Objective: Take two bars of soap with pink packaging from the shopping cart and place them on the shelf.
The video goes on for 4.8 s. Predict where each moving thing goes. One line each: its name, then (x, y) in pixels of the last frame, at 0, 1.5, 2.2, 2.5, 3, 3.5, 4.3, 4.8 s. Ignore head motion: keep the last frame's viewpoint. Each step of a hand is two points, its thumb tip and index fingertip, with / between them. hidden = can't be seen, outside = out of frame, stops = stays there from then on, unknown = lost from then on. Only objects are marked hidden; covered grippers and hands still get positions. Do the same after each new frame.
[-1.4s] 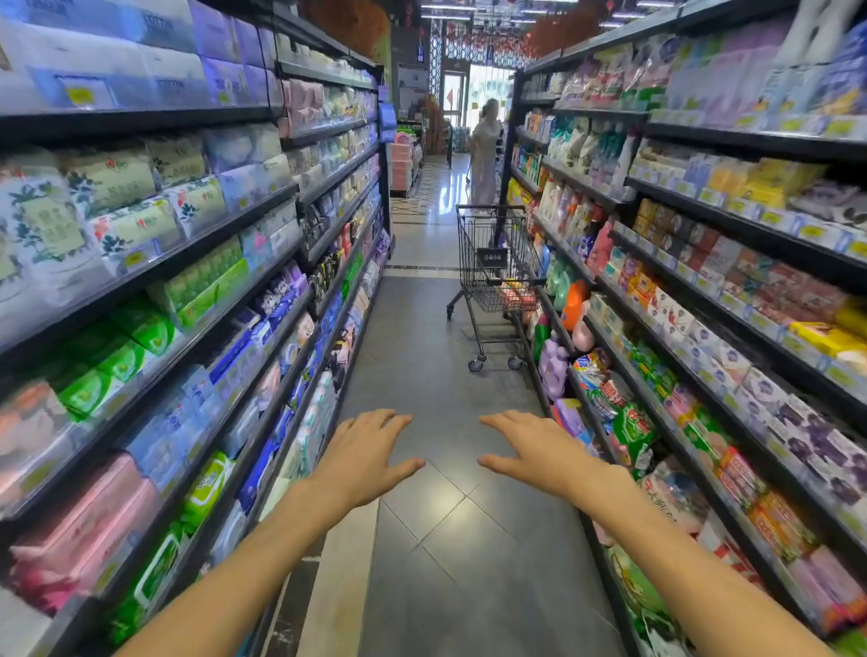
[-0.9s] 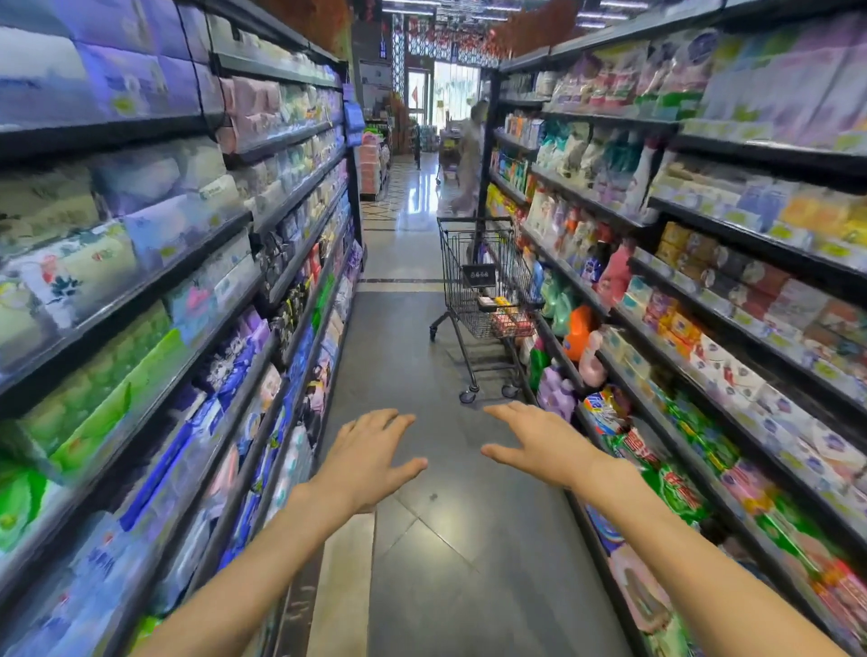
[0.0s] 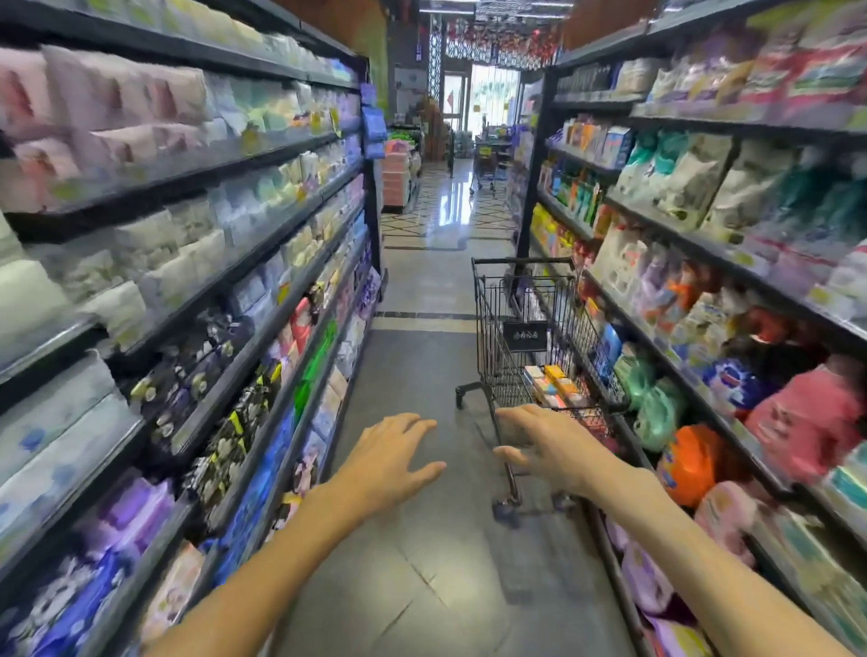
pink and white soap box: hidden (555, 406) (555, 406) (555, 406) (555, 406) (549, 402) (561, 374) (616, 314)
pink soap box with yellow-green trim: hidden (566, 424) (566, 424) (566, 424) (566, 424) (566, 423) (570, 390) (613, 338)
left hand: (445, 464)/(433, 419) (554, 262)/(566, 256) (552, 346)/(568, 347) (549, 380)/(557, 380) (547, 399)/(556, 397) (543, 394)/(552, 395) (555, 365)/(563, 367) (607, 303)/(620, 302)
right hand: (495, 449)/(499, 409) (567, 263)/(584, 257) (566, 345)/(584, 355) (559, 385)/(579, 395) (558, 397)/(579, 408) (568, 410)/(569, 425) (574, 383)/(571, 390) (607, 330)/(617, 333)

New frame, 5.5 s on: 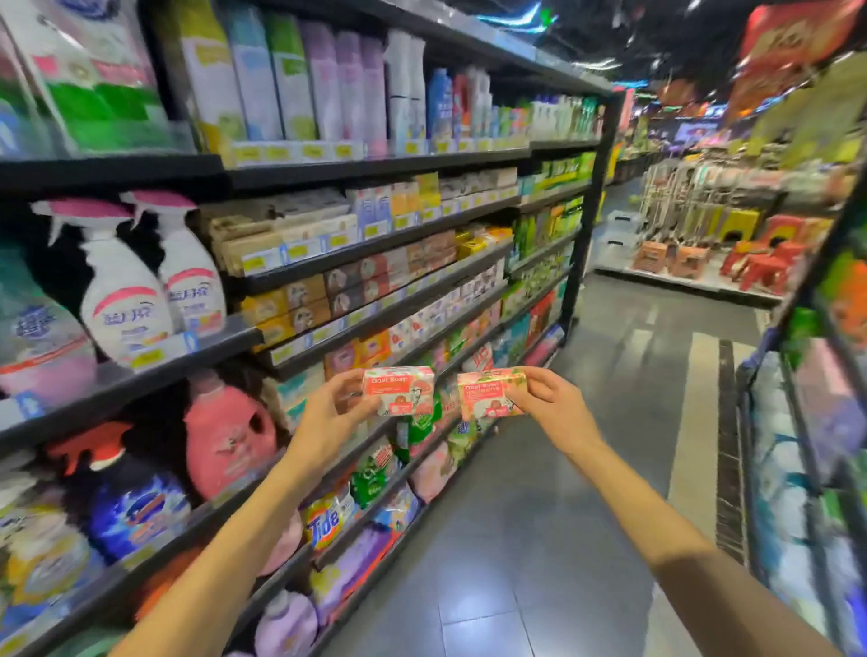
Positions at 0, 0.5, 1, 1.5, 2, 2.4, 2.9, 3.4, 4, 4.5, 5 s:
pink and white soap box: (398, 392) (534, 294) (546, 246) (489, 235) (451, 250) (443, 259) (444, 258) (446, 257) (450, 254) (460, 247) hidden
pink soap box with yellow-green trim: (492, 393) (599, 303) (602, 246) (528, 225) (480, 230) (469, 236) (466, 240) (462, 249) (464, 247) (474, 241) hidden
left hand: (381, 402)/(374, 377) (523, 296)/(518, 282) (538, 245)/(533, 236) (483, 240)/(474, 232) (444, 254)/(430, 252) (436, 265)/(425, 264) (434, 264)/(424, 261) (435, 264)/(426, 260) (440, 260)/(430, 257) (452, 277)/(438, 270) (525, 381)/(514, 390)
right hand: (510, 394)/(515, 378) (616, 302)/(618, 294) (613, 246)/(615, 241) (533, 225)/(530, 222) (482, 230)/(477, 226) (468, 235)/(466, 235) (464, 239)/(460, 237) (462, 252)/(462, 245) (463, 257)/(463, 248) (455, 271)/(443, 263) (497, 353)/(475, 352)

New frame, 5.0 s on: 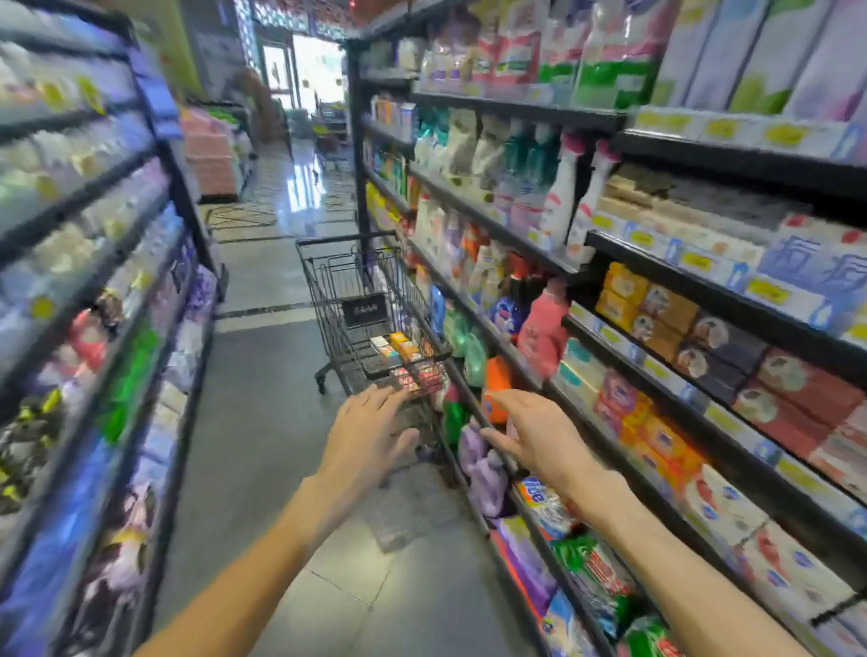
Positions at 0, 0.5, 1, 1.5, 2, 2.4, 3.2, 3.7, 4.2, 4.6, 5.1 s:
pink and white soap box: hidden hidden hidden (398, 371) (398, 371) (398, 371) (398, 371) (393, 371) (384, 359) (388, 355) (401, 311)
pink soap box with yellow-green trim: hidden hidden hidden (408, 384) (408, 384) (408, 384) (408, 384) (408, 384) (405, 383) (402, 374) (409, 327)
left hand: (418, 431)/(404, 392) (226, 363)/(214, 353) (221, 279)/(211, 275) (287, 234)/(285, 224) (359, 237)/(369, 230) (389, 271)/(401, 274) (387, 363)/(405, 364) (386, 367)/(396, 365) (378, 359)/(385, 355) (380, 354)/(387, 350) (394, 309)/(402, 305)
right hand: (483, 434)/(490, 402) (268, 345)/(273, 314) (252, 275)/(253, 253) (304, 237)/(311, 222) (370, 239)/(387, 230) (403, 273)/(422, 269) (398, 356)/(412, 361) (404, 360)/(413, 367) (403, 379)/(423, 385) (403, 374)/(407, 374) (404, 330)/(413, 326)

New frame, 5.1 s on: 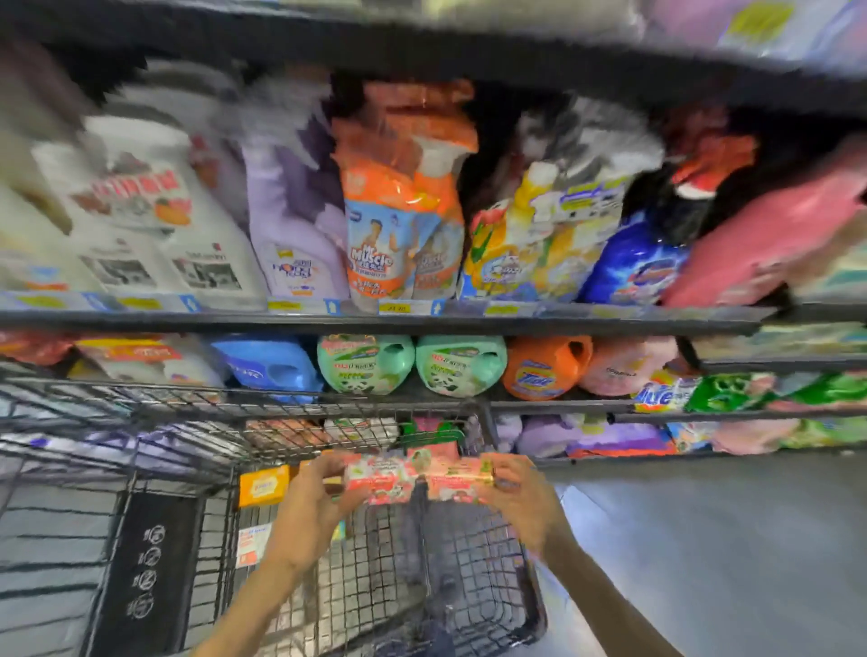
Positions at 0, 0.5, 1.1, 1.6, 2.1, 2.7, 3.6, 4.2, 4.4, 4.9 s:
pink and white soap box: (379, 480) (748, 406) outside outside outside outside outside outside outside outside
pink soap box with yellow-green trim: (459, 478) outside outside outside outside outside outside outside outside outside
left hand: (365, 500)/(357, 468) (703, 421)/(700, 363) outside outside outside outside outside outside outside outside
right hand: (481, 498)/(482, 469) outside outside outside outside outside outside outside outside outside

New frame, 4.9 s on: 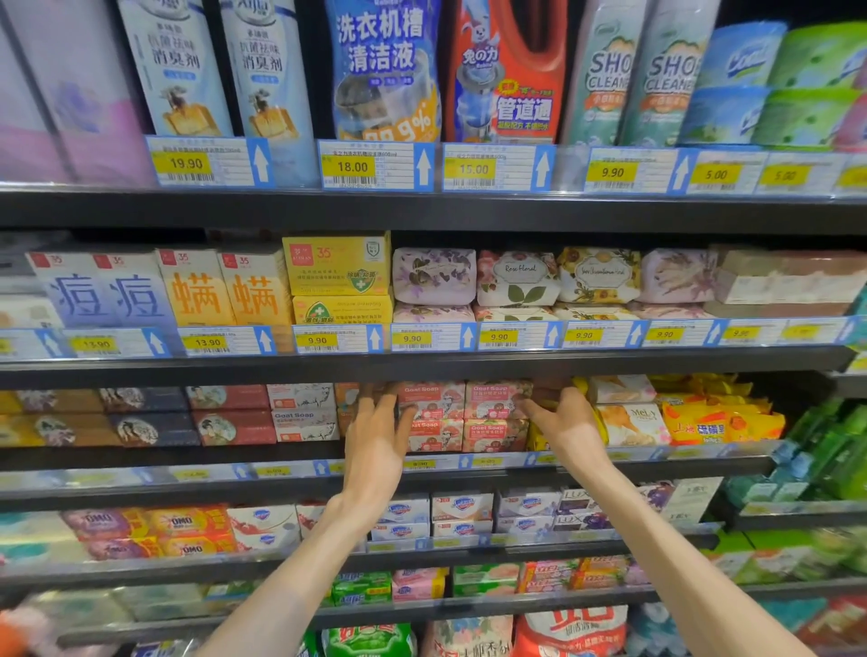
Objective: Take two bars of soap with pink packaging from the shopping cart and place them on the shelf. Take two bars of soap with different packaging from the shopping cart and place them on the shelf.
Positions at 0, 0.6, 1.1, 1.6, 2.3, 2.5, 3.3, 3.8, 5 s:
left hand: (410, 408)/(402, 393) (315, 498)/(310, 469) outside unknown
right hand: (517, 396)/(541, 403) (401, 484)/(395, 465) outside unknown

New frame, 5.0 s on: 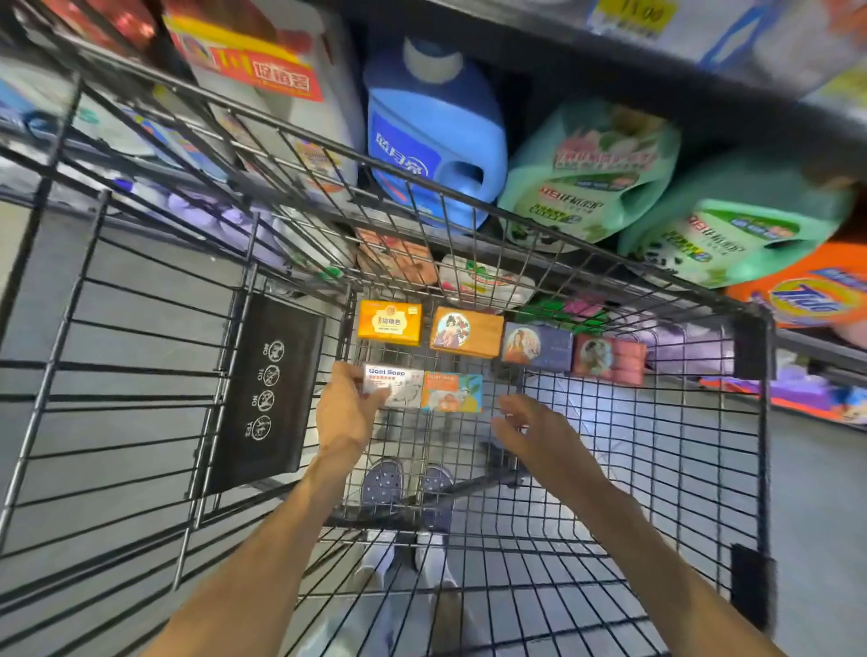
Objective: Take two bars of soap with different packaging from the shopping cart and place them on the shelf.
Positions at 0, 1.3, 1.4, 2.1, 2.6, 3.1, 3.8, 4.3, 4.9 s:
white Goat Soap box: (393, 386) (562, 379) (757, 415) hidden hidden hidden hidden hidden hidden
orange and teal soap box: (451, 393) (764, 453) outside hidden hidden hidden hidden hidden hidden
left hand: (389, 395)/(363, 376) (526, 404)/(517, 358) (731, 441)/(731, 381) unknown
right hand: (495, 419)/(496, 406) (804, 492)/(803, 433) outside unknown

